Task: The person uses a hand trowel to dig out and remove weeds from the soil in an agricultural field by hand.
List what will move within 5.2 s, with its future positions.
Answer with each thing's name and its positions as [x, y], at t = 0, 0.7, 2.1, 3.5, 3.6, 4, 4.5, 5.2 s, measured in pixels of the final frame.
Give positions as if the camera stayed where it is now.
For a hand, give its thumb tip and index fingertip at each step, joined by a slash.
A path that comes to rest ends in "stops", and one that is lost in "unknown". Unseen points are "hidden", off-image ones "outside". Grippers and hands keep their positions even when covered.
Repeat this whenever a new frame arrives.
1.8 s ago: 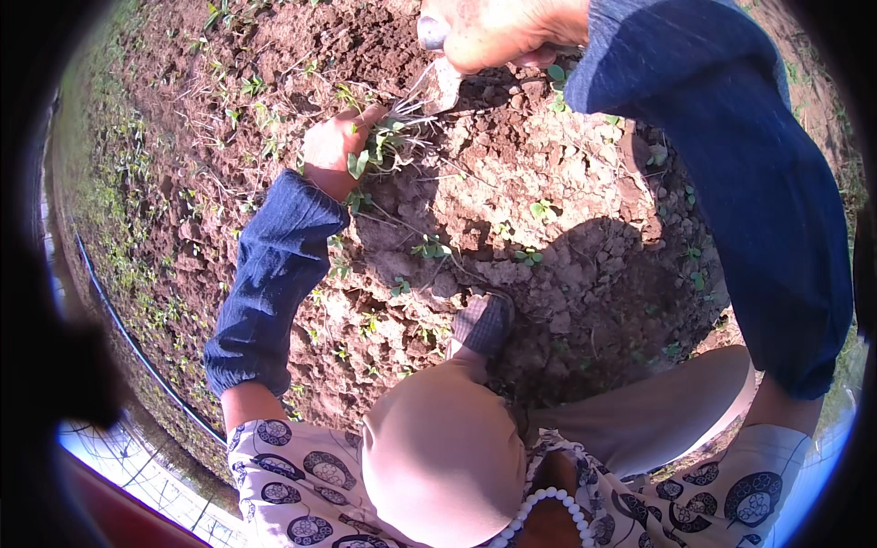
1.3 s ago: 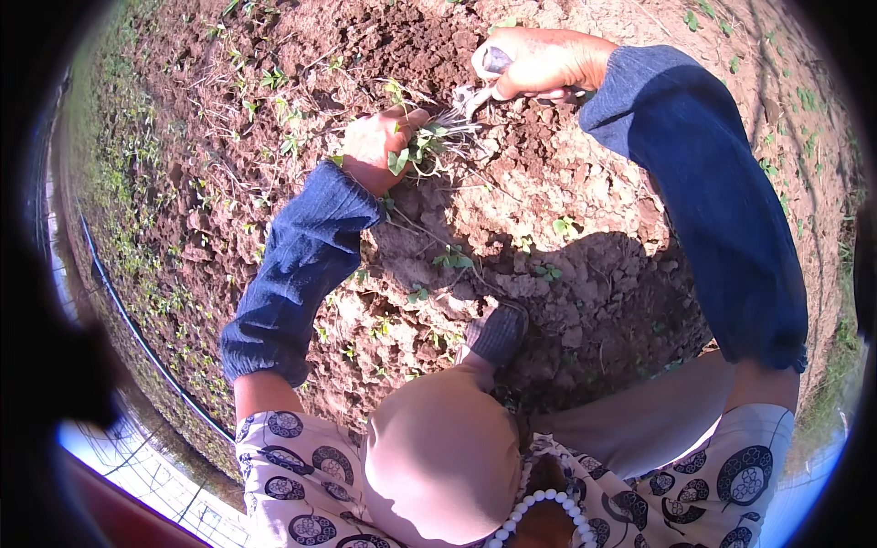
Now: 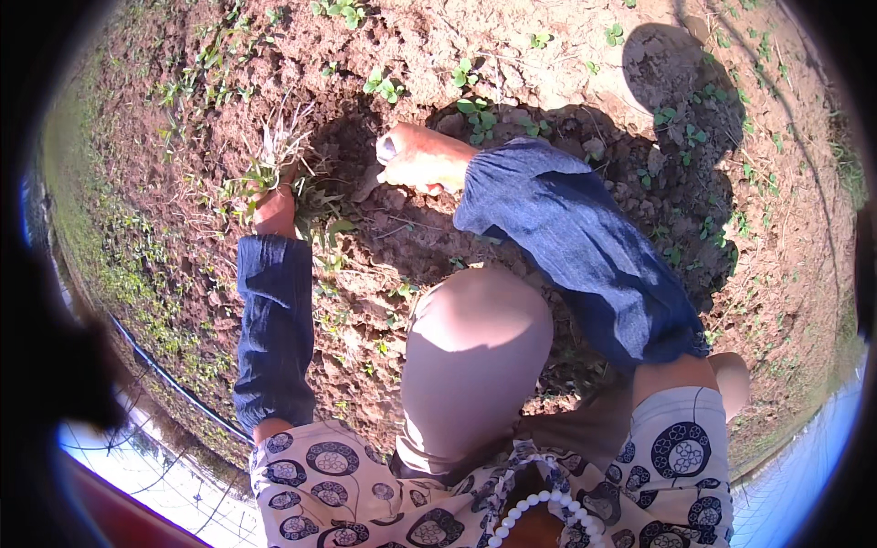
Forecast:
small metal hand trowel: [374, 171] [387, 37] [261, 181] [278, 182] [259, 186] [242, 181] [282, 177] [252, 177]
bunch of weeds with long white roots: [281, 178] [336, 139] [272, 212] [249, 281] [257, 286] [290, 222] [278, 242] [280, 340]
left hand: [291, 174]/[288, 165] [331, 151]/[327, 146] [274, 208]/[273, 203] [245, 262]/[252, 262] [261, 269]/[254, 271] [292, 228]/[274, 215] [277, 238]/[272, 234] [271, 324]/[271, 323]
right hand: [389, 171]/[404, 170] [413, 27]/[420, 20] [267, 170]/[273, 160] [289, 177]/[283, 177] [271, 173]/[266, 175] [239, 155]/[237, 155] [287, 182]/[285, 177] [254, 160]/[250, 144]

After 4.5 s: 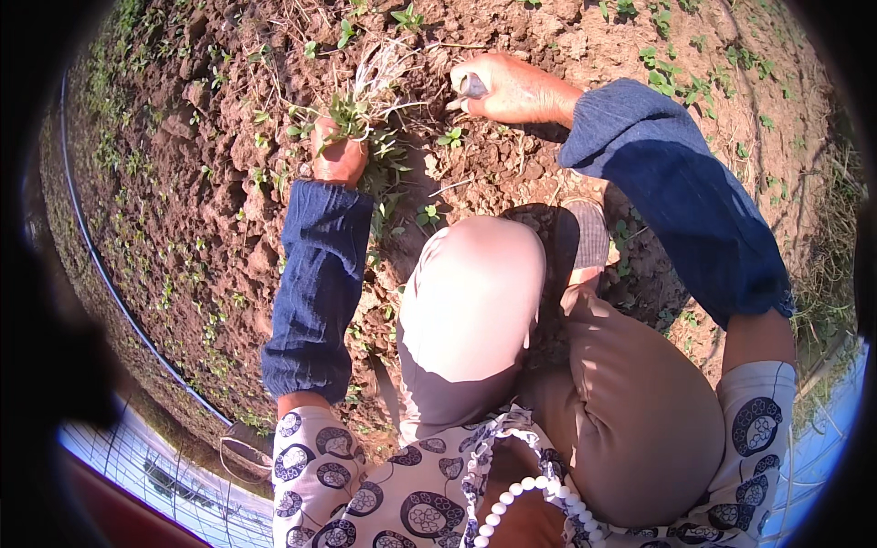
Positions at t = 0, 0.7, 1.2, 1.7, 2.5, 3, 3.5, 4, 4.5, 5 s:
small metal hand trowel: [466, 93] [504, 100] [502, 15] [475, 41] [457, 0] [387, 40] [463, 6] outside [426, 8] hidden
bunch of weeds with long white roots: [363, 121] [264, 215] [442, 49] [420, 43] [386, 9] [357, 4] [393, 5] outside [325, 7] outside
left hand: [369, 118]/[364, 106] [271, 192]/[265, 186] [420, 50]/[425, 22] [407, 55]/[403, 36] [362, 30]/[365, 6] [349, 28]/[342, 26] [359, 12]/outside [393, 6]/outside outside outside
right hand: [468, 106]/[466, 95] [542, 107]/[540, 78] [531, 28]/[527, 27] [485, 52]/[489, 52] [477, 8]/[465, 5] [410, 53]/[401, 46] [487, 34]/[474, 20] [422, 4]/[418, 5] [440, 44]/[442, 22] outside

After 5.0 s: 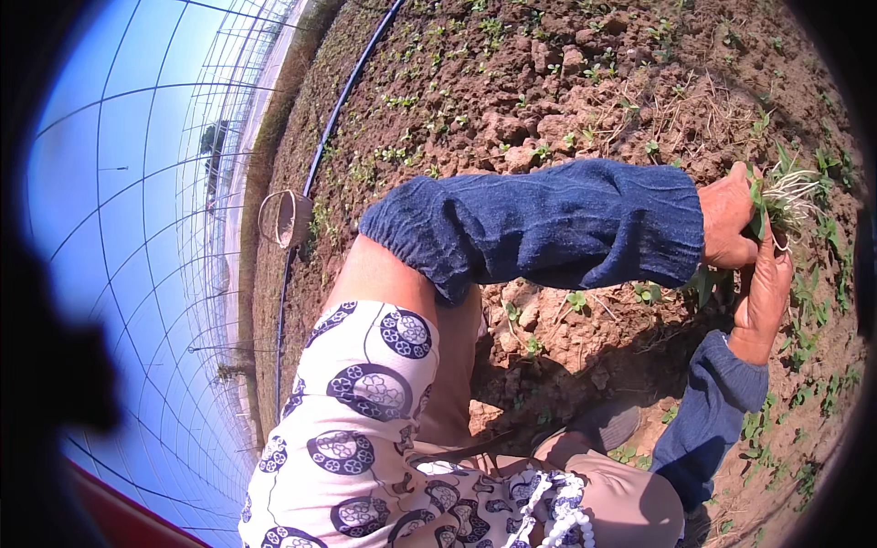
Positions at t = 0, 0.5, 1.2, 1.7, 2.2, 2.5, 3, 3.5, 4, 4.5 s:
small metal hand trowel: hidden hidden hidden hidden [723, 246] [706, 203] [702, 247] [655, 116] [665, 113] [648, 114]
bunch of weeds with long white roots: [774, 205] [667, 162] [247, 205] hidden hidden hidden hidden hidden hidden hidden
left hand: [754, 246]/[744, 203] [648, 194]/[650, 148] [244, 209]/[254, 217] [390, 192]/[397, 189] [414, 179]/[422, 176] [408, 153]/[419, 148] [602, 131]/[608, 127] [639, 115]/[635, 111] stops
right hand: [765, 219]/[757, 207] [667, 167]/[675, 161] [585, 117]/[609, 98] [787, 189]/[813, 185] [718, 298]/[767, 280] [697, 204]/[712, 201] [723, 279]/[736, 274] [667, 115]/[672, 106] [667, 99]/[674, 95] [650, 107]/[656, 100]

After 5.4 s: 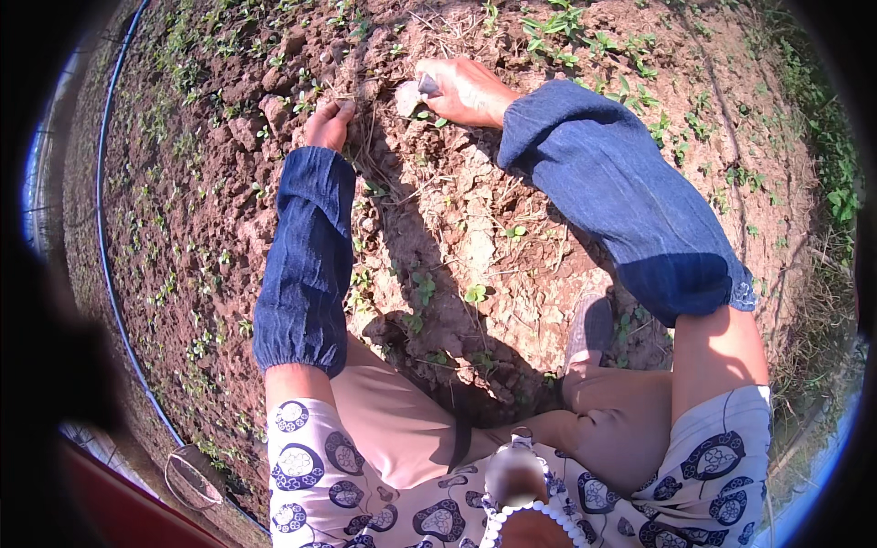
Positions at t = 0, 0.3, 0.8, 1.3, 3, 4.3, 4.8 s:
small metal hand trowel: [415, 93] [542, 125] [683, 186] [670, 132] [712, 182] [699, 149] [656, 126]
bunch of leafy green weeds: hidden hidden hidden [558, 84] [622, 104] [591, 76] [613, 79]
left hand: [347, 99]/[349, 103] [376, 83]/[371, 84] [562, 102]/[556, 83] [561, 97]/[558, 101] [625, 130]/[618, 113] [590, 95]/[586, 89] [603, 90]/[594, 78]
right hand: [430, 97]/[430, 83] [561, 141]/[573, 130] [686, 206]/[695, 196] [664, 159]/[668, 133] [705, 224]/[713, 202] [695, 189]/[696, 168] [661, 141]/[660, 137]

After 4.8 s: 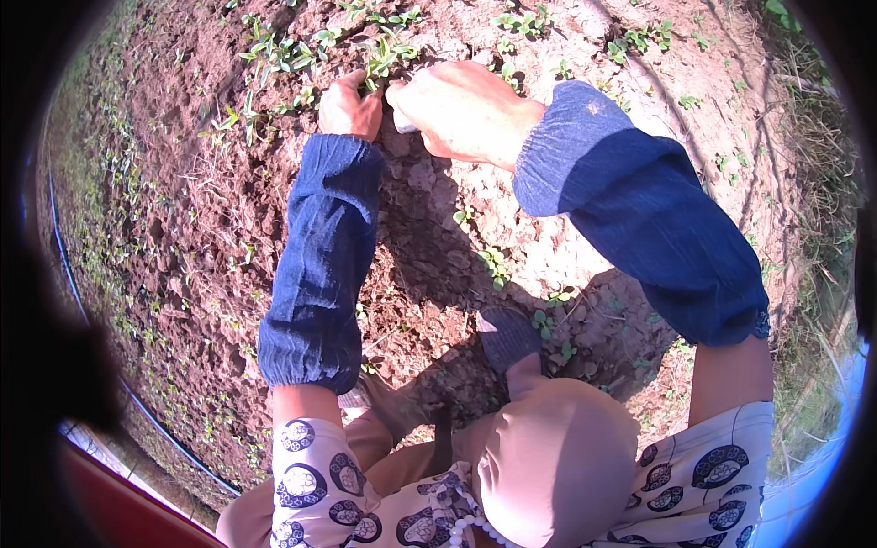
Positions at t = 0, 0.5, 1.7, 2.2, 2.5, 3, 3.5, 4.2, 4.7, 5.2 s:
small metal hand trowel: [403, 115] [437, 102] [357, 97] [337, 98] [312, 101] [249, 112] [297, 107] [265, 100] [289, 104] [271, 95]
bunch of leafy green weeds: [384, 62] [263, 106] [315, 83] [239, 112] [279, 86] [258, 94] [220, 121] [239, 106] [214, 105] [192, 136]
left hand: [377, 86]/[366, 77] [305, 101]/[301, 101] [353, 91]/[343, 89] [260, 127]/[249, 131] [284, 108]/[272, 106] [283, 104]/[271, 107] [235, 125]/[243, 123] [244, 124]/[237, 117] [230, 114]/[229, 113] [207, 143]/[213, 137]
right hand: [434, 119]/[431, 114] [461, 119]/[443, 105] [394, 96]/[381, 89] [378, 119]/[359, 102] [355, 116]/[335, 99] [269, 113]/[265, 104] [319, 119]/[305, 107] [281, 97]/[273, 93] [293, 107]/[298, 102] [290, 82]/[290, 77]

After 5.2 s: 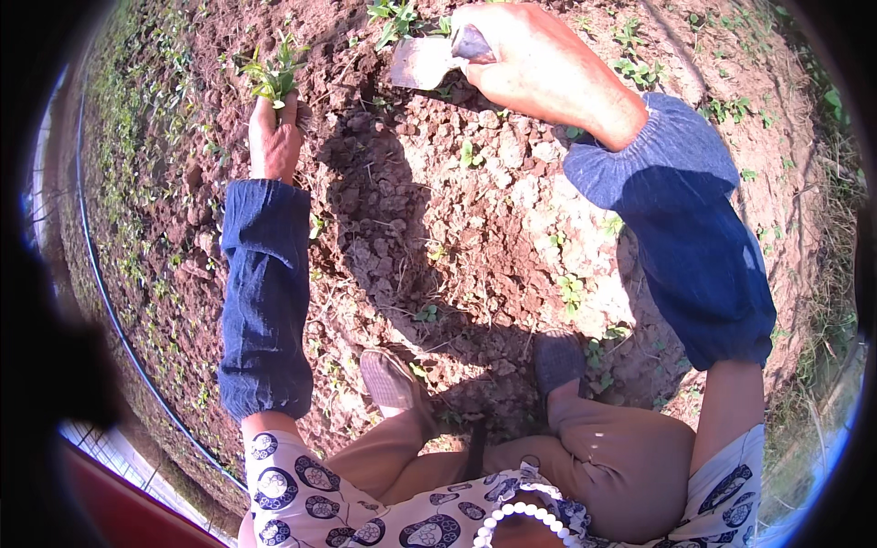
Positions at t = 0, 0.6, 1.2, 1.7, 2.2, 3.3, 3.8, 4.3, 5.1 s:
small metal hand trowel: [438, 58] [427, 107] [443, 126] [456, 72] [460, 117] [477, 33] [503, 49] [444, 26] [437, 32]
bunch of leafy green weeds: [274, 77] [393, 71] [343, 62] [418, 49] [348, 62] [453, 20] [329, 40] [387, 9] [395, 14]
left hand: [291, 90]/[298, 84] [389, 92]/[379, 89] [358, 88]/[358, 79] [412, 81]/[405, 72] [370, 71]/[372, 67] [456, 42]/[452, 31] [360, 54]/[359, 50] [402, 33]/[391, 26] [405, 34]/[391, 34]
right hand: [473, 53]/[466, 46] [456, 106]/[450, 101] [472, 150]/[463, 133] [475, 67]/[475, 57] [501, 130]/[497, 119] [492, 50]/[485, 46] [537, 50]/[526, 40] [475, 33]/[466, 26] [452, 39]/[450, 38]

